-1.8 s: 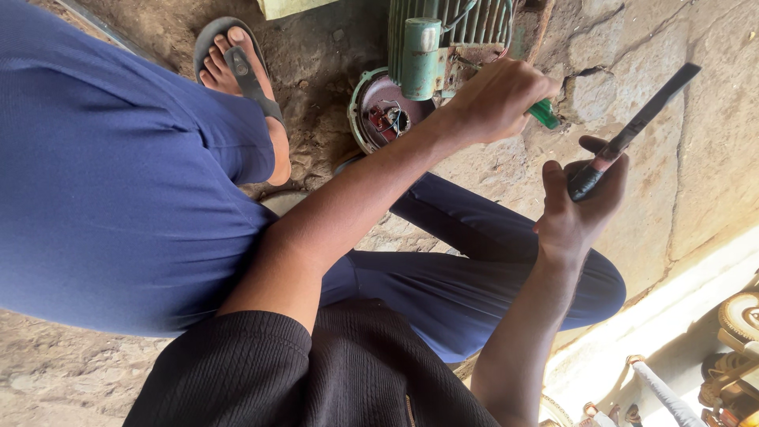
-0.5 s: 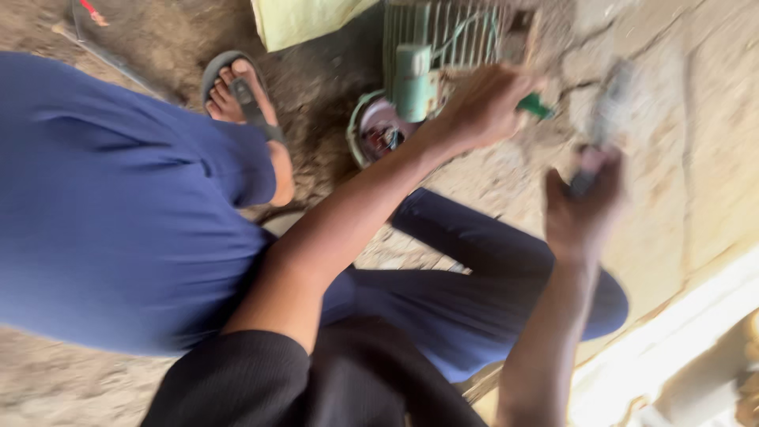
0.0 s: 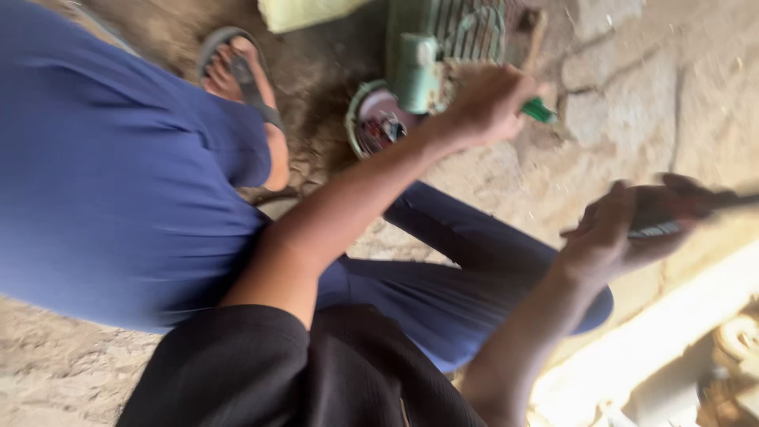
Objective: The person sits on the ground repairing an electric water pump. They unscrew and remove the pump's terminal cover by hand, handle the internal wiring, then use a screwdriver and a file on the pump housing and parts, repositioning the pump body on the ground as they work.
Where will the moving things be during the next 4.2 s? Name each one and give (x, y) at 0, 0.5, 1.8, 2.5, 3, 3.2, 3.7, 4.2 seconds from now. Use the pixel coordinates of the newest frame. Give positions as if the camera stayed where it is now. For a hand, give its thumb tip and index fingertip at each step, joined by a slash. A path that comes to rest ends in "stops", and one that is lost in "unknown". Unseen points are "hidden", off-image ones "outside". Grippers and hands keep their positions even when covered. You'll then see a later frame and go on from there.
pliers with red and black handles: (694, 208) (589, 205) (601, 195) (596, 192) (555, 152) (675, 215) (645, 224) (612, 201)
green-handled screwdriver: (533, 108) (543, 128) (540, 117) (537, 113) (538, 105) (539, 113) (527, 130) (535, 121)
left hand: (522, 105)/(527, 107) (540, 116)/(532, 124) (524, 107)/(532, 113) (527, 101)/(535, 107) (534, 97)/(535, 105) (528, 100)/(527, 109) (536, 108)/(521, 123) (533, 100)/(526, 115)
right hand: (608, 185)/(634, 181) (534, 213)/(562, 202) (544, 200)/(574, 187) (542, 200)/(572, 186) (529, 178)/(563, 157) (598, 190)/(649, 177) (581, 204)/(625, 194) (554, 197)/(593, 182)

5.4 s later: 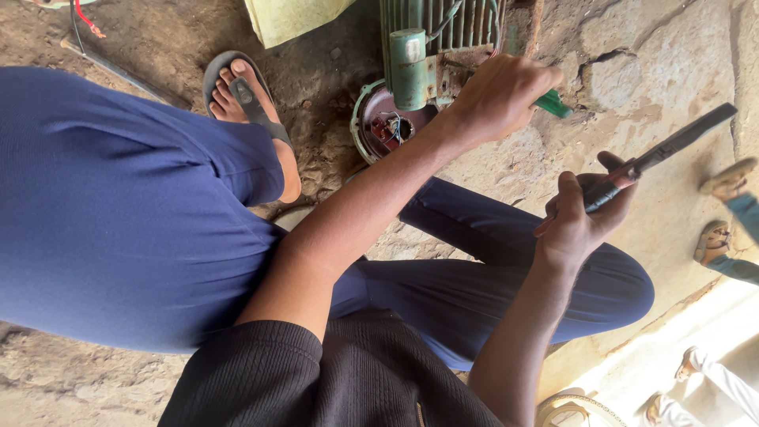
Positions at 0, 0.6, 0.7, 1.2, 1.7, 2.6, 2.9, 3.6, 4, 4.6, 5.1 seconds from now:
pliers with red and black handles: (629, 172) (622, 167) (621, 166) (540, 153) (538, 170) (577, 186) (574, 180) (576, 116) (643, 163) (579, 163) (579, 173)
green-handled screwdriver: (547, 101) (540, 103) (540, 103) (525, 119) (524, 104) (542, 106) (542, 98) (534, 73) (531, 72) (545, 99) (556, 118)
left hand: (534, 80)/(541, 90) (530, 81)/(530, 95) (530, 83)/(528, 98) (513, 92)/(515, 110) (520, 89)/(535, 83) (534, 78)/(537, 91) (531, 77)/(532, 90) (522, 69)/(524, 76) (525, 67)/(525, 70) (536, 97)/(542, 88) (548, 101)/(546, 108)
right hand: (565, 177)/(606, 155) (559, 176)/(603, 154) (556, 174)/(598, 152) (496, 182)/(523, 162) (520, 180)/(551, 161) (520, 197)/(545, 189) (517, 195)/(541, 186) (533, 150)/(564, 121) (615, 167)/(653, 145) (529, 174)/(553, 160) (528, 185)/(549, 169)

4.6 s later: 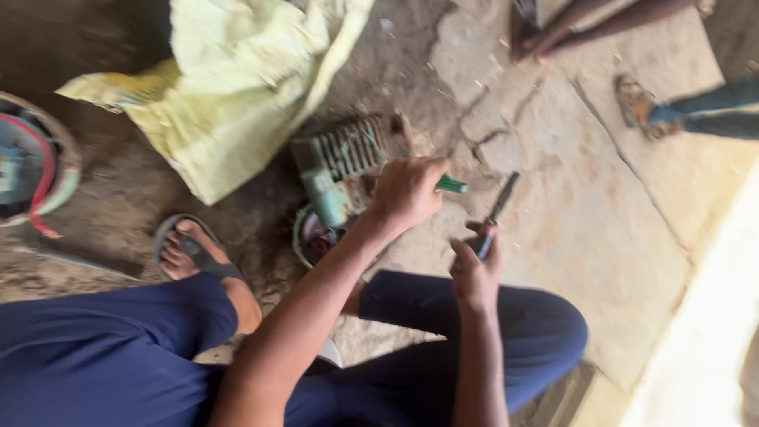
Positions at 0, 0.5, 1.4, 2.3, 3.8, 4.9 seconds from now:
pliers with red and black handles: (490, 223) (490, 232) hidden (504, 217) (504, 205) (386, 264)
green-handled screwdriver: (445, 184) (457, 195) (440, 151) (438, 154) (445, 177) (364, 221)
left hand: (438, 184)/(439, 177) (447, 185)/(447, 191) (427, 152)/(429, 152) (429, 150)/(430, 148) (436, 165)/(437, 169) (380, 202)/(369, 224)
right hand: (456, 242)/(471, 226) (457, 252)/(469, 234) (558, 193)/(577, 179) (475, 248)/(488, 218) (471, 233)/(489, 201) (404, 251)/(402, 235)

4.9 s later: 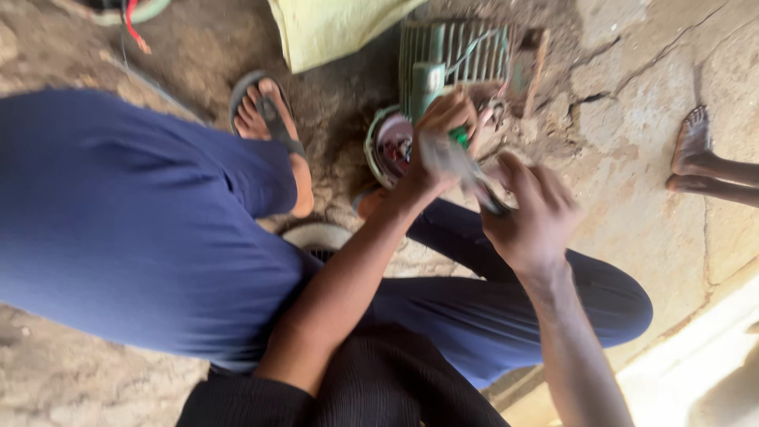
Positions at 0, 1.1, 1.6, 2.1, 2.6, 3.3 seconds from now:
pliers with red and black handles: (474, 184) hidden (335, 164) stops
green-handled screwdriver: (458, 136) hidden (510, 82) (559, 142) (555, 131) (551, 137)
left hand: (481, 121)/(464, 140) (398, 18)/(393, 33) (508, 95)/(512, 67) (536, 129)/(561, 101) (534, 134)/(555, 108) (537, 136)/(546, 112)
right hand: (494, 178)/(506, 159) (327, 174)/(360, 134) (453, 161)/(445, 163) (556, 142)/(567, 132) (558, 131)/(566, 121) (567, 125)/(560, 141)

